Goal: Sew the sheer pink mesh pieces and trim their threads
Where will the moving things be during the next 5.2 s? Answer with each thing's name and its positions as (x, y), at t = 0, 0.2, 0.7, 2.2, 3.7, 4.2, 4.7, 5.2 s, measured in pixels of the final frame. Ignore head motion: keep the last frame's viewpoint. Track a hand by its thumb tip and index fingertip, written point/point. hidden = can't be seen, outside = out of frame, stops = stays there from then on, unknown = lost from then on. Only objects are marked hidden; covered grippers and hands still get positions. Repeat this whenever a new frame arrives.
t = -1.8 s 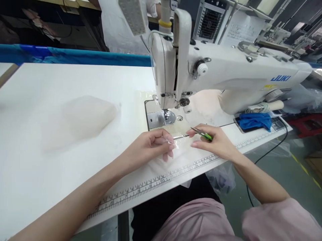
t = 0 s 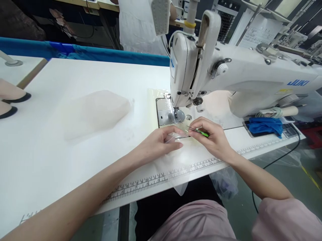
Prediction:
sheer pink mesh piece: (178, 157) (177, 157) (182, 169) (180, 163) (186, 158) (189, 158) (183, 156) (184, 150)
green thread snips: (201, 132) (205, 128) (202, 130) (227, 144) (214, 144) (214, 139) (232, 132) (307, 179)
left hand: (186, 144)/(185, 139) (188, 144)/(186, 145) (193, 156)/(182, 166) (191, 147)/(185, 153) (185, 149)/(190, 156) (188, 151)/(188, 159) (187, 151)/(189, 157) (184, 138)/(178, 138)
right hand: (191, 133)/(191, 134) (195, 128)/(195, 128) (189, 137)/(192, 138) (211, 143)/(216, 147) (195, 154)/(193, 148) (195, 147)/(195, 147) (222, 133)/(221, 138) (270, 166)/(259, 158)

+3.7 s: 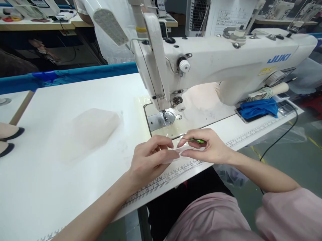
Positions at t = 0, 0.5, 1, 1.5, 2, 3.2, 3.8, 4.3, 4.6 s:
sheer pink mesh piece: (174, 159) (177, 159) (171, 159) (173, 152) (171, 151) (177, 153) (168, 144) (168, 147) (170, 148)
green thread snips: (196, 141) (195, 136) (212, 125) (293, 158) (194, 132) (224, 122) stops
left hand: (173, 150)/(178, 157) (176, 152)/(177, 159) (176, 152)/(176, 158) (171, 140)/(165, 141) (173, 139)/(166, 136) (177, 160)/(176, 149) (170, 136)/(165, 141) stops
right hand: (181, 154)/(180, 148) (180, 148)/(182, 147) (205, 128)/(207, 132) (257, 151)/(247, 145) (180, 144)/(178, 135) (208, 133)/(202, 128) (179, 111)/(176, 126) (178, 102)/(181, 124) (177, 121)/(174, 125)

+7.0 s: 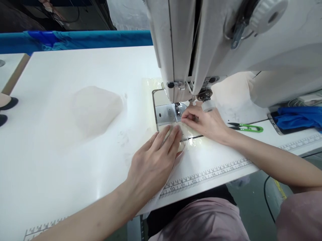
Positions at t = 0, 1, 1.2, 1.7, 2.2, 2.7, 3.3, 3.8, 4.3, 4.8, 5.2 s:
sheer pink mesh piece: (174, 147) (175, 136) (175, 136) (174, 137) (174, 129) (173, 121) (174, 125) (174, 123) stops
left hand: (180, 149)/(181, 132) (178, 135)/(182, 120) (178, 136)/(182, 119) (178, 133)/(182, 118) (179, 140)/(179, 125) (159, 122)/(169, 128) (177, 130)/(172, 133) (175, 140)/(184, 131) (172, 129)/(183, 120) (171, 130)/(183, 121) (171, 128)/(180, 121)
right hand: (184, 117)/(184, 121) (193, 122)/(189, 124) (194, 123)/(189, 125) (194, 123)/(187, 123) (193, 123)/(183, 124) (189, 118)/(184, 119) (188, 123)/(187, 126) (192, 126)/(190, 133) (192, 118)/(187, 123) (185, 125)/(183, 121) (185, 126)/(182, 119)

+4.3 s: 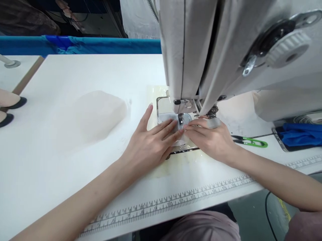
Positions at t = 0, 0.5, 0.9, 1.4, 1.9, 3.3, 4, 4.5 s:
left hand: (175, 139)/(186, 131) (174, 140)/(186, 132) (174, 138)/(183, 131) (173, 137)/(184, 128) (178, 141)/(181, 125) (159, 128)/(176, 124) (169, 134)/(182, 131) (168, 138)/(183, 135)
right hand: (195, 129)/(189, 134) (188, 136)/(186, 132) (188, 137)/(185, 129) (188, 135)/(185, 127) (189, 133)/(190, 132) (184, 149)/(184, 145) (192, 135)/(191, 132) (194, 139)/(185, 139)

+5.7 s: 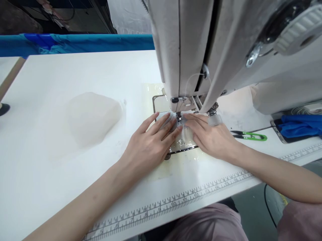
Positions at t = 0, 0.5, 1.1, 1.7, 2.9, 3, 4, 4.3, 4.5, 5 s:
sheer pink mesh piece: (182, 133) (182, 132) (182, 131) (180, 129) (180, 131) (181, 131) (179, 128) (179, 126) (178, 124) (178, 121)
left hand: (171, 138)/(183, 128) (172, 139)/(184, 128) (172, 138)/(183, 127) (173, 138)/(183, 128) (171, 138)/(185, 126) (171, 139)/(186, 127) (173, 133)/(180, 119) (173, 131)/(180, 118) (173, 131)/(178, 118) (172, 130)/(177, 117)
right hand: (196, 130)/(187, 128) (192, 127)/(185, 121) (190, 126)/(184, 118) (195, 132)/(184, 126) (197, 132)/(184, 130) (198, 132)/(185, 131) (196, 127)/(184, 124) (196, 127)/(184, 123) (198, 125)/(185, 121) (195, 124)/(186, 119)

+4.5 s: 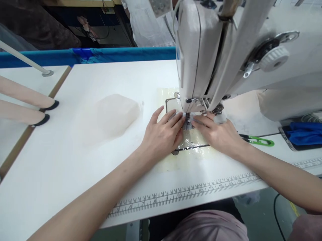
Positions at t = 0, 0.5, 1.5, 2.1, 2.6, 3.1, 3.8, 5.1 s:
sheer pink mesh piece: (187, 123) (187, 121) (194, 166) (193, 167) (193, 164) (191, 163) (189, 162) (188, 159)
left hand: (182, 129)/(187, 118) (181, 128)/(186, 117) (189, 146)/(183, 144) (190, 149)/(194, 142) (189, 143)/(195, 141) (190, 142)/(198, 140) (188, 141)/(196, 137) (191, 144)/(185, 159)
right hand: (204, 125)/(193, 122) (202, 124)/(194, 120) (203, 142)/(201, 142) (203, 140)/(199, 139) (202, 134)/(197, 137) (198, 141)/(193, 139) (200, 136)/(195, 137) (201, 135)/(199, 134)

